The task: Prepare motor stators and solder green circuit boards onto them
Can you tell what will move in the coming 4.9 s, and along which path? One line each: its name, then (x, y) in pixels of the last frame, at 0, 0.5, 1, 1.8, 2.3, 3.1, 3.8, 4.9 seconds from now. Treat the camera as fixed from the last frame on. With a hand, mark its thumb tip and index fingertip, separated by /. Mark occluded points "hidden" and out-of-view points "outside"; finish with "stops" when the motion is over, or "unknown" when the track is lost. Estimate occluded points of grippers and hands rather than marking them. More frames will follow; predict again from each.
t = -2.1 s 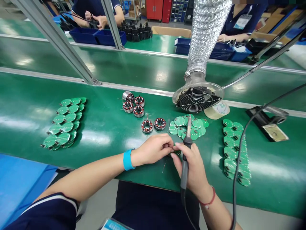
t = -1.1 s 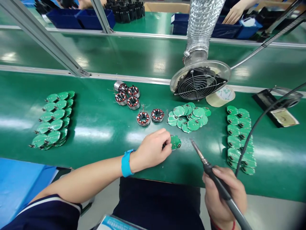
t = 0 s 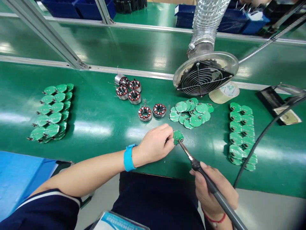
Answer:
soldering iron: (208, 181) (215, 165) (187, 145) (191, 149) (200, 160) (216, 179) (210, 156) (196, 152)
left hand: (169, 139)/(169, 143) (169, 139)/(169, 143) (158, 142)/(157, 144) (172, 139)/(170, 143) (172, 139)/(169, 143) (173, 138)/(169, 143) (166, 141)/(168, 142) (168, 141)/(170, 143)
right hand: (194, 172)/(199, 164) (200, 159)/(213, 144) (176, 142)/(177, 124) (183, 143)/(182, 130) unknown

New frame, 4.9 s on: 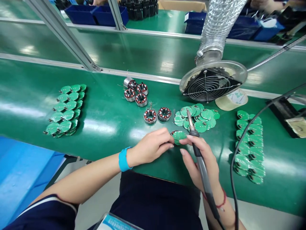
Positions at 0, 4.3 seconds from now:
soldering iron: (199, 158) (249, 138)
round green circuit board: (179, 136) (172, 134)
left hand: (172, 145)/(173, 147) (208, 151)/(216, 132)
right hand: (183, 151)/(186, 137) (242, 122)/(244, 106)

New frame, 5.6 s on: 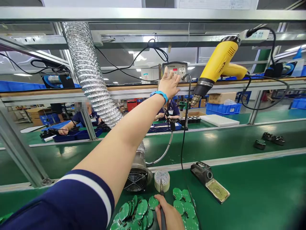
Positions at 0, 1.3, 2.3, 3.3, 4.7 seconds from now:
soldering iron: (163, 214) (170, 225) outside outside outside
left hand: (179, 90)/(179, 77) (140, 161)/(146, 149) outside outside outside
right hand: (160, 210)/(154, 198) (160, 205)/(158, 191) outside outside outside

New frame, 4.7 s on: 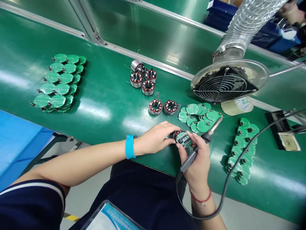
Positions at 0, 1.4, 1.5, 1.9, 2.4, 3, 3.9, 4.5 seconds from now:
soldering iron: (196, 151) (202, 150) (203, 150) (201, 148) (223, 155) (189, 142) (197, 154) (190, 155)
round green circuit board: (184, 139) (193, 141) (193, 141) (192, 142) (181, 132) (182, 136) (186, 143) (181, 144)
copper-wound motor stator: (177, 136) (179, 141) (180, 142) (179, 143) (168, 133) (172, 137) (177, 144) (174, 144)
left hand: (176, 142)/(183, 132) (183, 146)/(187, 133) (183, 148)/(187, 135) (182, 148)/(186, 138) (174, 140)/(176, 131) (170, 140)/(177, 132) (177, 138)/(179, 141) (175, 140)/(178, 137)
right hand: (178, 146)/(191, 132) (188, 146)/(199, 133) (189, 146)/(200, 133) (188, 147)/(193, 136) (202, 147)/(209, 145) (177, 140)/(183, 131) (181, 147)/(194, 136) (174, 153)/(186, 139)

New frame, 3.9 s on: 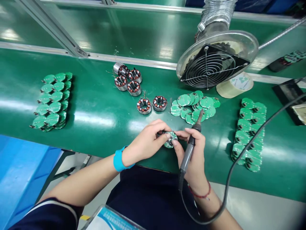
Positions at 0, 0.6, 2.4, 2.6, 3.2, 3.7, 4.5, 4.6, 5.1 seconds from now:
soldering iron: (190, 147) (183, 150) hidden hidden (234, 128) (236, 132) (197, 122) (196, 124) (202, 123)
round green circuit board: (170, 139) (168, 140) (162, 153) outside (41, 13) stops
copper-wound motor stator: (167, 141) (164, 142) (162, 156) outside (49, 22) stops
copper-wound motor stator: (160, 103) (160, 103) (160, 103) (160, 103) (160, 103) (160, 103) (169, 117) (172, 123) (171, 127)
copper-wound motor stator: (120, 69) (120, 69) (120, 69) (120, 69) (120, 69) (116, 74) (120, 75) stops
left hand: (168, 134)/(172, 136) (166, 137)/(170, 133) (176, 147)/(187, 129) (156, 37)/(150, 26) (131, 56)/(122, 54) (121, 67)/(119, 74) (168, 124)/(169, 123) (169, 130)/(173, 129) (167, 133)/(178, 123)
right hand: (175, 142)/(185, 129) (168, 150)/(175, 133) unknown

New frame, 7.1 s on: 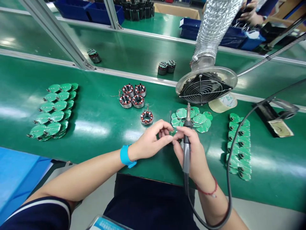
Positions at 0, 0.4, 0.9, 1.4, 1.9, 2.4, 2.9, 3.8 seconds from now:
soldering iron: (187, 142) (194, 144) (191, 145) (222, 155) (214, 157) (214, 158) (193, 152) hidden
copper-wound motor stator: (166, 135) (166, 139) (166, 138) (170, 141) (170, 141) (171, 142) (173, 142) (163, 144)
round green circuit board: (174, 134) (174, 135) (174, 137) (176, 138) (176, 138) (177, 138) (178, 139) (168, 145)
left hand: (172, 138)/(174, 136) (175, 142)/(172, 145) (173, 136)/(171, 140) (171, 133)/(171, 137) (171, 133)/(171, 138) (170, 133)/(171, 138) (171, 134)/(171, 139) (164, 56)/(160, 53)
right hand: (176, 142)/(177, 129) (178, 141)/(187, 126) (178, 141)/(182, 128) (208, 149)/(211, 138) (204, 148)/(202, 144) (202, 149)/(202, 145) (180, 146)/(185, 129) unknown

